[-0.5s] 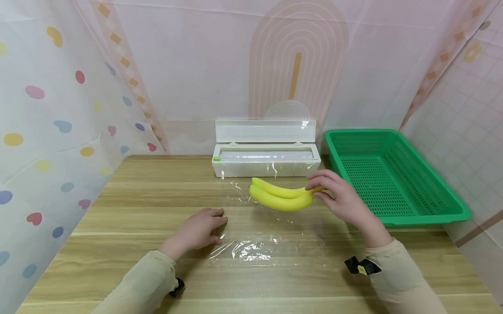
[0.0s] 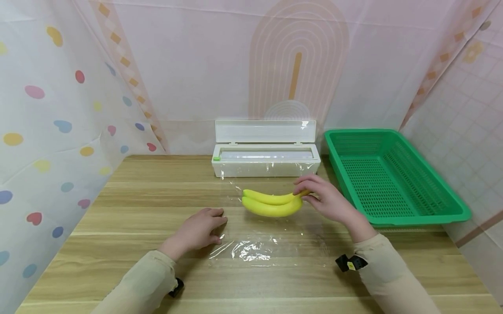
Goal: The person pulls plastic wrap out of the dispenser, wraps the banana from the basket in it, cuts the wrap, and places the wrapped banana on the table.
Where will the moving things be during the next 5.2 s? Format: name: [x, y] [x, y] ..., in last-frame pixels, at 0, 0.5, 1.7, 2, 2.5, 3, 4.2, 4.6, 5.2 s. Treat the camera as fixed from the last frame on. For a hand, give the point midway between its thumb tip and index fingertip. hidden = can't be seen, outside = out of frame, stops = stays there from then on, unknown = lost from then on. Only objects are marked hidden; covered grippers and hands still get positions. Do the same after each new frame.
yellow banana bunch: [272, 205] [268, 207] [261, 209] stops
right hand: [287, 196] [281, 196] [274, 198] [274, 198] [276, 196] [282, 194] [305, 209] [313, 227] [315, 251]

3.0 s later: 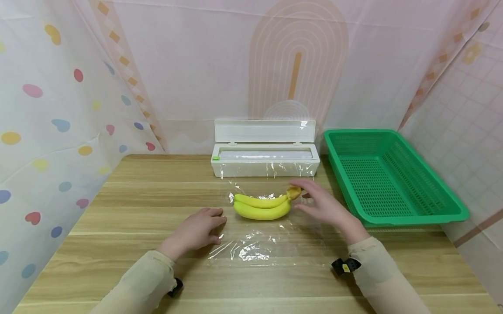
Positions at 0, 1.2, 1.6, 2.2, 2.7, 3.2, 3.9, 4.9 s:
clear plastic wrap sheet: [267, 224] [267, 224] [267, 224] [267, 224] [267, 224] [268, 224] [268, 223] [267, 207]
right hand: [281, 194] [304, 209] [312, 227] [314, 250] [314, 260] [316, 265] [317, 256] [316, 217]

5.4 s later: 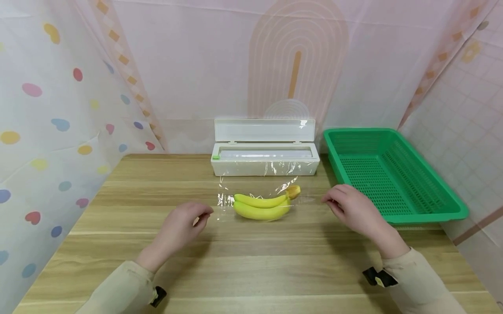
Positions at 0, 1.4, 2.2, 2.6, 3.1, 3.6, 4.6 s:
left hand: [199, 214] [203, 192] [208, 199] [208, 199] [198, 195] [188, 185] [230, 211]
right hand: [313, 201] [302, 180] [298, 189] [298, 188] [302, 184] [293, 188] [281, 197]

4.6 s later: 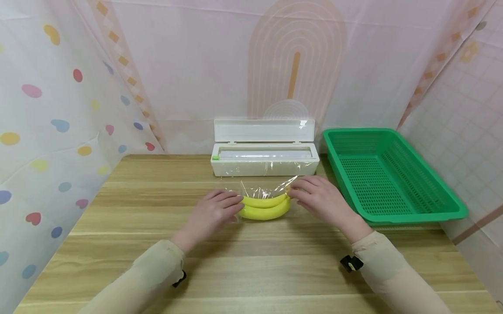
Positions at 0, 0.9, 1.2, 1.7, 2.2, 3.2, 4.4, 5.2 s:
yellow banana bunch: [263, 208] [264, 207] [264, 204] [264, 200] [264, 197] [264, 191] [264, 187] [264, 187]
clear plastic wrap sheet: [265, 193] [265, 192] [265, 190] [265, 189] [265, 187] [265, 183] [266, 180] [265, 179]
left hand: [229, 211] [229, 203] [230, 199] [231, 190] [231, 185] [230, 178] [229, 178] [219, 181]
right hand: [281, 197] [281, 188] [281, 185] [281, 178] [281, 176] stops

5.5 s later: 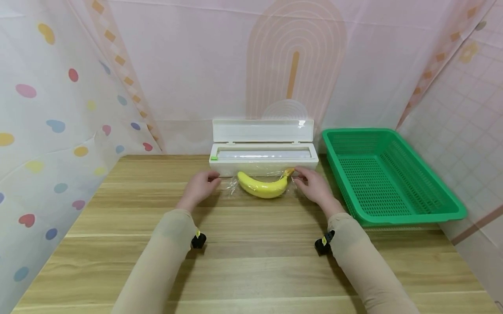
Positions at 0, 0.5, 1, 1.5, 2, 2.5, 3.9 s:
left hand: [209, 177] [199, 166] [200, 158] [203, 157] stops
right hand: [283, 174] [283, 172] [273, 168] [259, 171] [249, 172] [237, 164] [215, 152]

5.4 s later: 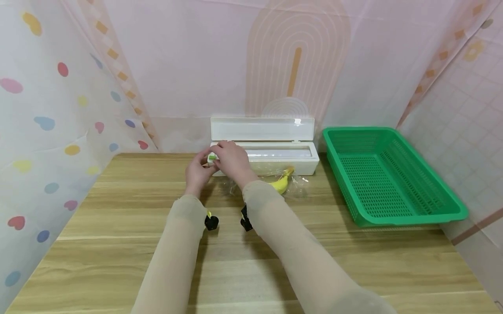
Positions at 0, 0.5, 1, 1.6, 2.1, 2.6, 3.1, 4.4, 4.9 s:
small green cutter slider: [213, 158] [213, 158] [212, 159] hidden hidden hidden hidden [230, 157] [237, 157]
right hand: [201, 157] [202, 156] [200, 161] [204, 162] [204, 161] [205, 161] [206, 162] [222, 159] [229, 159]

